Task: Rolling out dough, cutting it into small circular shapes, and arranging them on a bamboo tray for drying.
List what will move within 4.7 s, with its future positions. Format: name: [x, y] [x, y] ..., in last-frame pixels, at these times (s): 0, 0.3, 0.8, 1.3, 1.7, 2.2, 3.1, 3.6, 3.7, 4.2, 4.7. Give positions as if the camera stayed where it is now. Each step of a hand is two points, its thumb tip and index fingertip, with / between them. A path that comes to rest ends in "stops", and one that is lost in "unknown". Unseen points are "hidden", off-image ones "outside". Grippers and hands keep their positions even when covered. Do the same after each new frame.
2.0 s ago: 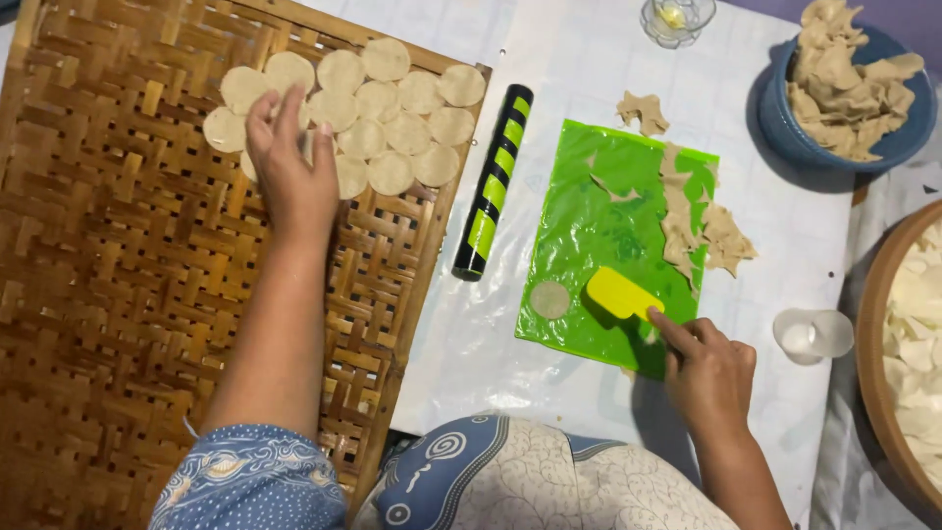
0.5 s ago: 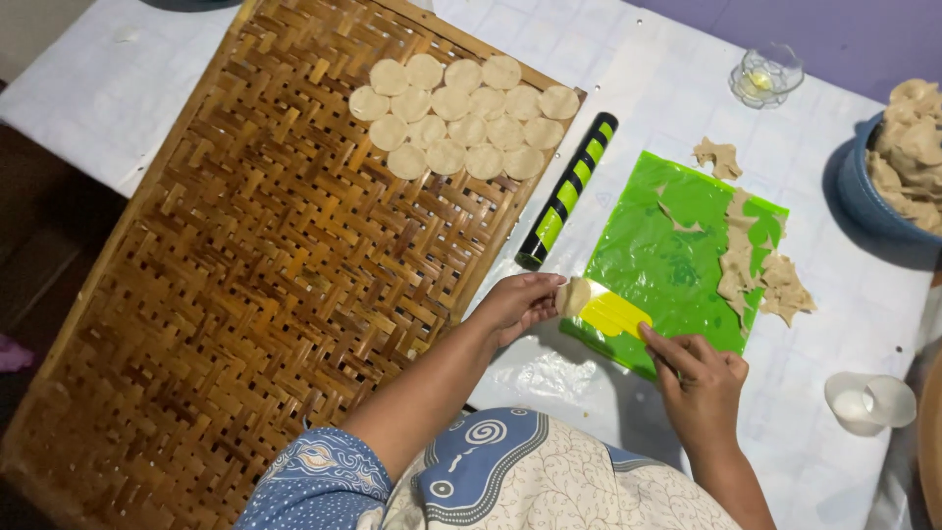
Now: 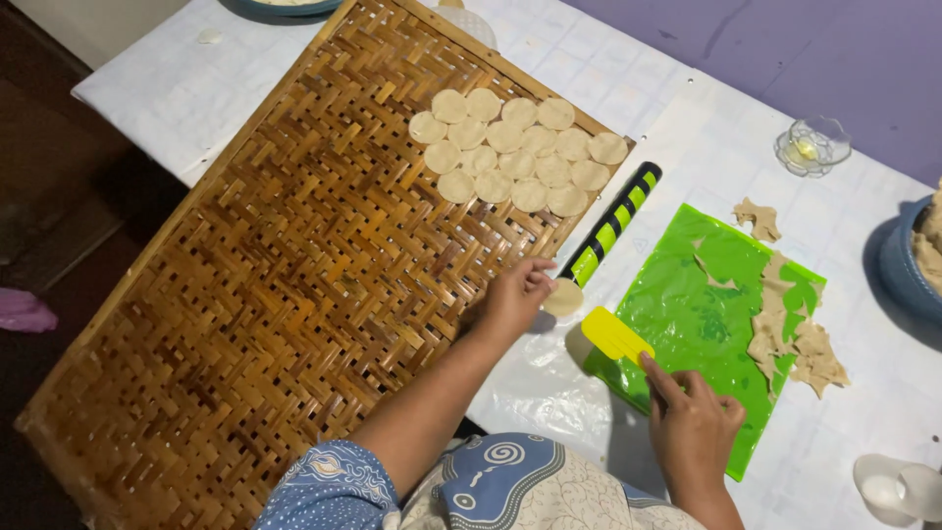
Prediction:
yellow plastic spatula: [626, 344] [646, 350] [652, 352] [728, 367] [822, 383] [799, 333] [781, 256] [775, 341] [740, 313] [757, 278] [791, 357]
small round dough disc: [562, 297] [428, 185] [432, 181] [413, 173] stops
beige dough scraps and sheet: [777, 331] [777, 331] [777, 331] [777, 331] [771, 329] [764, 306] [724, 300] [719, 302] [717, 301] [721, 308] [718, 311]
left hand: [548, 287]/[552, 267] [416, 178]/[424, 159] [411, 156]/[416, 141] [401, 172]/[393, 133] [607, 357]/[630, 338] [644, 373]/[655, 345] [653, 340]/[664, 316] [688, 287]/[691, 262] [703, 295]/[713, 269] [692, 293]/[723, 281] [592, 266]/[589, 221]
right hand: [651, 386]/[643, 361] [671, 398]/[665, 369] [676, 400]/[671, 374] [730, 414]/[732, 390] [789, 405]/[802, 392] [801, 384]/[803, 357] [817, 278]/[802, 269] [763, 378]/[759, 365] [750, 360]/[739, 347] [786, 305]/[765, 294] [807, 419]/[803, 379]

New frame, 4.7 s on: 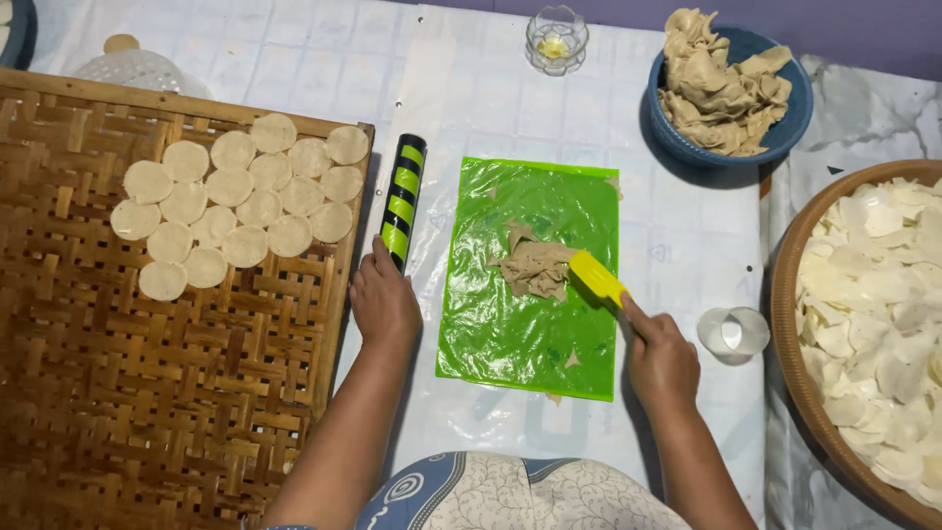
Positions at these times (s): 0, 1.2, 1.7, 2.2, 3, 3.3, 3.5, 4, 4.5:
yellow plastic spatula: [606, 284] [599, 320] [599, 320] [672, 334] [682, 347] [686, 353] stops
green and black striped rolling pin: [399, 218] [521, 232] [528, 276] [536, 268] [528, 260] [532, 255] [531, 270] [523, 325] [529, 336]
beige dough scraps and sheet: [536, 266] [528, 269] [533, 256] [542, 279] [526, 267] [532, 268] [535, 262] [539, 274] [532, 285]
left hand: [404, 279]/[374, 240] [483, 178]/[477, 148] [487, 284]/[483, 243] [483, 287]/[485, 237] [491, 206]/[483, 180] [491, 197]/[478, 164] [490, 236]/[487, 204] [473, 356]/[484, 306] [454, 331]/[458, 302]
right hand: [640, 334]/[625, 298] [562, 165]/[579, 133] [564, 268]/[587, 231] [653, 353]/[675, 329] [570, 199]/[589, 172] [567, 185]/[582, 156] [570, 221]/[581, 193] [570, 345]/[594, 302] [593, 378]/[600, 342]

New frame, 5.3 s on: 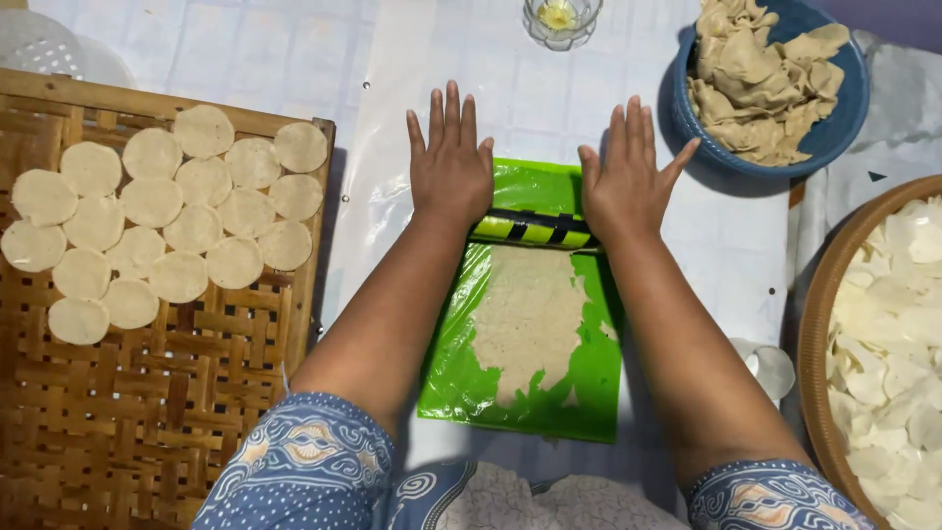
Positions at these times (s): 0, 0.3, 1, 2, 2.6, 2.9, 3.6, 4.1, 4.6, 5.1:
green and black striped rolling pin: [536, 228] [540, 222] [529, 245] [545, 323] [538, 244] [531, 208] [533, 190] [539, 189] [539, 193] [532, 257]
beige dough scraps and sheet: [530, 309] [534, 298] [530, 308] [547, 297] [532, 308] [529, 309] [534, 303] [534, 303] [534, 303] [529, 286]
left hand: [488, 141]/[462, 98] [493, 163]/[490, 138] [499, 265]/[494, 207] [504, 330]/[498, 282] [503, 236]/[499, 191] [493, 146]/[485, 113] [482, 110]/[458, 84] [479, 110]/[454, 83] [487, 118]/[467, 91] [480, 252]/[473, 207]
right hand: [586, 147]/[621, 108] [593, 185]/[605, 148] [573, 268]/[563, 245] [602, 336]/[608, 305] [566, 248]/[597, 210] [566, 159]/[591, 115] [606, 195]/[609, 189] [544, 277]/[551, 277] [603, 215]/[590, 176] [568, 274]/[604, 226]

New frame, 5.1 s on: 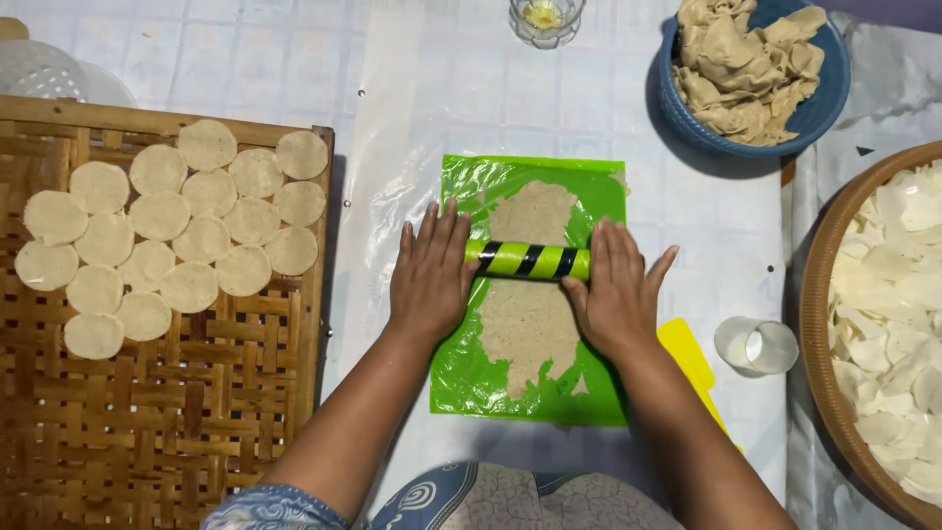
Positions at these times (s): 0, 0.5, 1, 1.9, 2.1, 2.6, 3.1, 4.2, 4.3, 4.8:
green and black striped rolling pin: [528, 261] [509, 169] [513, 180] [536, 278] [534, 303] [534, 303] [539, 359] [541, 352] [535, 328] [537, 255]
beige dough scraps and sheet: [528, 291] [514, 271] [515, 287] [535, 255] [535, 259] [534, 254] [542, 280] [552, 302] [548, 296] [539, 301]
left hand: [477, 259]/[466, 214] [450, 78]/[422, 58] [472, 203]/[467, 157] [489, 242]/[486, 201] [489, 281]/[487, 241] [489, 239]/[467, 194] [499, 337]/[490, 293] [481, 353]/[485, 327] [492, 343]/[480, 298] [500, 192]/[480, 154]
right hand: [566, 275]/[598, 225] [552, 86]/[580, 47] [565, 207]/[562, 166] [580, 234]/[591, 206] [575, 279]/[588, 245] [586, 236]/[607, 202] [583, 330]/[592, 289] [610, 365]/[609, 338] [576, 361]/[605, 312] [571, 207]/[591, 165]

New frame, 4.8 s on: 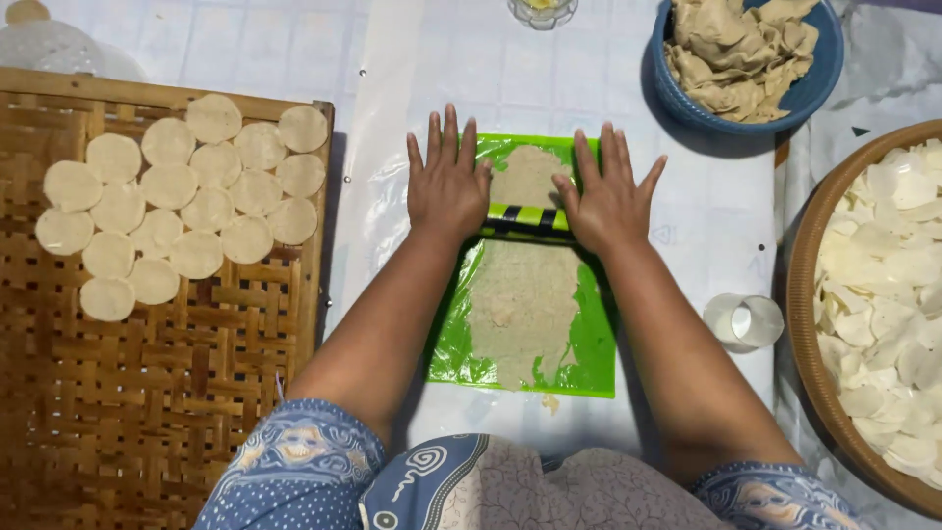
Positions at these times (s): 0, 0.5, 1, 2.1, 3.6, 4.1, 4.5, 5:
yellow plastic spatula: [682, 323] [682, 323] [682, 323] [682, 323] [682, 323] [677, 315] [672, 283] [795, 61]
green and black striped rolling pin: [525, 222] [523, 250] [520, 266] [516, 350] [526, 143] [493, 133] [459, 174] [450, 158]
beige dough scraps and sheet: [525, 265] [527, 278] [524, 244] [533, 257] [547, 248] stops
left hand: [489, 159]/[472, 124] [487, 212]/[468, 170] [472, 189]/[444, 154] [451, 364]/[458, 321] [495, 154]/[475, 113] [478, 190]/[446, 156] [475, 233]/[439, 196] [643, 109]/[611, 52]
right hand: [557, 174]/[579, 136] [553, 226]/[573, 182] [572, 204]/[590, 166] [566, 374]/[574, 331] [652, 201]/[656, 203] [680, 362]/[693, 321] [680, 324]/[690, 296] [802, 78]/[790, 53]

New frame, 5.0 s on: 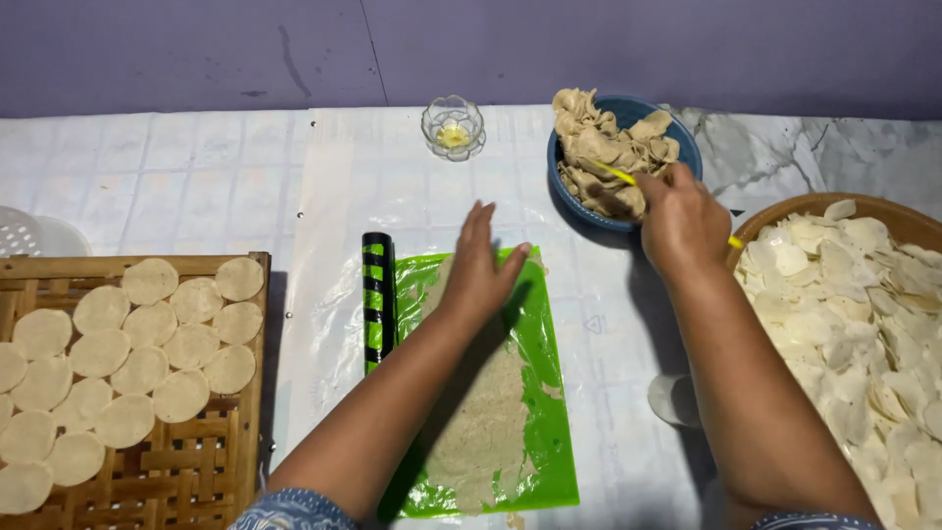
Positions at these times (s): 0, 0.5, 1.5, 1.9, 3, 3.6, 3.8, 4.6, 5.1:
yellow plastic spatula: [648, 188] [609, 116] [604, 128] [658, 141] [655, 142] [489, 321] [426, 340] [552, 404] [536, 407]
green and black striped rolling pin: [378, 317] [378, 317] [378, 317] [378, 317] [378, 317] [361, 322] [336, 330] [390, 346] [395, 349]
beige dough scraps and sheet: [483, 397] [483, 397] [483, 397] [483, 397] [483, 397] [483, 397] [483, 397] [483, 397] [433, 382]
lump of beige dough: hidden hidden [601, 88] [620, 112] [650, 89] [447, 328] [390, 351] [399, 368] [396, 366]
left hand: [528, 249]/[492, 206] [559, 194]/[538, 150] [557, 191]/[528, 150] [556, 193]/[530, 146] [567, 198]/[521, 156] [376, 375]/[333, 352] [357, 386]/[319, 365] [347, 403]/[336, 356] [360, 375]/[364, 336]
right hand: [653, 205]/[639, 187] [620, 112]/[625, 113] [614, 147]/[616, 136] [677, 171]/[681, 156] [667, 96]/[661, 149] [465, 323]/[497, 339] [439, 360]/[428, 326] [565, 422]/[574, 394] [427, 340]/[453, 331]

